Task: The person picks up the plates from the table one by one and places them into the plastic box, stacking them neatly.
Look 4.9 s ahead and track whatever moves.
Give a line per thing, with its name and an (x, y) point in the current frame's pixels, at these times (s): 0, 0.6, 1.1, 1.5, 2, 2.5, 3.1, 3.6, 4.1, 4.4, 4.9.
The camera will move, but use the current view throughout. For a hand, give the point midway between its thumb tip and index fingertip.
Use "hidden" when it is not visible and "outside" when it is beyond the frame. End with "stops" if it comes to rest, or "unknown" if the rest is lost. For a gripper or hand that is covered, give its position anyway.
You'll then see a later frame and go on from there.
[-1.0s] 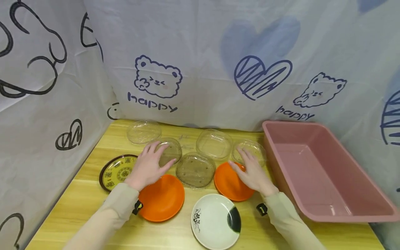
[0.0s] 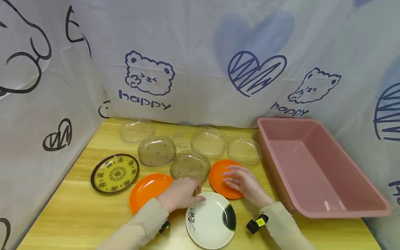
white plate with dark green patch: (211, 220) (211, 220) (209, 219) (206, 216) (203, 210) (203, 196) (211, 176) (216, 167) (220, 165) (221, 165) (225, 166)
left hand: (201, 193) (202, 199) (200, 197) (200, 193) (199, 186) (198, 174) (198, 158) (199, 153) (203, 154) (204, 155) (209, 156)
right hand: (225, 167) (225, 172) (225, 171) (225, 171) (225, 168) (223, 166) (227, 163) (227, 159) (227, 160) (229, 161) (232, 162)

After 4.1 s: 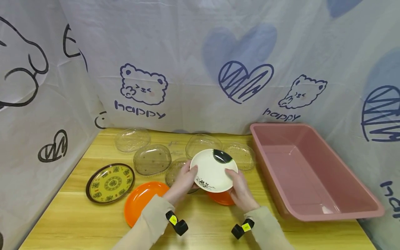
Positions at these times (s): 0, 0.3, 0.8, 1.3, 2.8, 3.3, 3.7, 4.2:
white plate with dark green patch: (214, 170) (215, 171) (218, 171) (229, 170) (297, 147) (298, 148) (293, 152) (288, 156)
left hand: (197, 160) (199, 161) (203, 162) (211, 158) (269, 177) (283, 198) (282, 197) (277, 196)
right hand: (222, 166) (223, 166) (226, 168) (236, 168) (303, 147) (301, 148) (297, 152) (293, 155)

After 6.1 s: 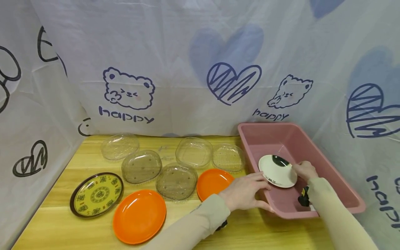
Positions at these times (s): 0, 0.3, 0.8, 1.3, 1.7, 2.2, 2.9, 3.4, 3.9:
small orange plate: (214, 185) (214, 185) (214, 185) (214, 185) (214, 185) (214, 185) (219, 191) stops
left hand: (266, 196) (266, 196) (267, 196) (264, 189) (236, 166) (209, 164) (206, 172) (205, 176) (204, 176)

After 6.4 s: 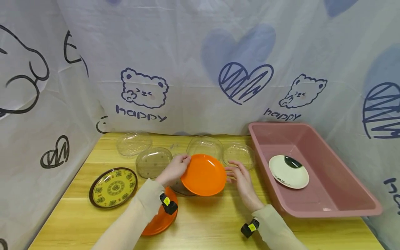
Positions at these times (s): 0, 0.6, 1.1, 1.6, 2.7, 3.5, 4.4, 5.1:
small orange plate: (204, 175) (210, 164) (215, 162) (219, 164) (222, 167) (232, 164) (265, 148) (290, 143)
left hand: (192, 158) (195, 152) (199, 152) (201, 156) (204, 157) (207, 154) (232, 152) (258, 164)
right hand: (227, 162) (226, 157) (227, 156) (228, 159) (232, 163) (242, 160) (275, 144) (298, 139)

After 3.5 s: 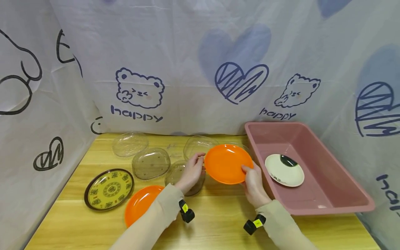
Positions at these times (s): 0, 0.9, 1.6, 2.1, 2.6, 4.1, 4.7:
small orange plate: (229, 164) (261, 147) (285, 142) (290, 145) (294, 147) (288, 165) (287, 168)
left hand: (203, 154) (228, 152) (254, 163) (276, 181) (278, 195) stops
right hand: (239, 159) (271, 143) (294, 137) (299, 141) (299, 145) (293, 161) (297, 161)

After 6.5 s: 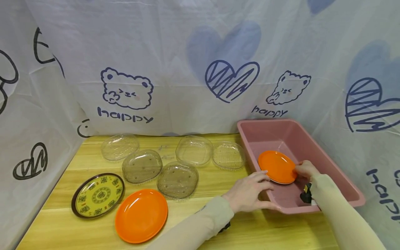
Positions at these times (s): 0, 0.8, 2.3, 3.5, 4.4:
left hand: (271, 194) (270, 194) (206, 161) (154, 178) (144, 187)

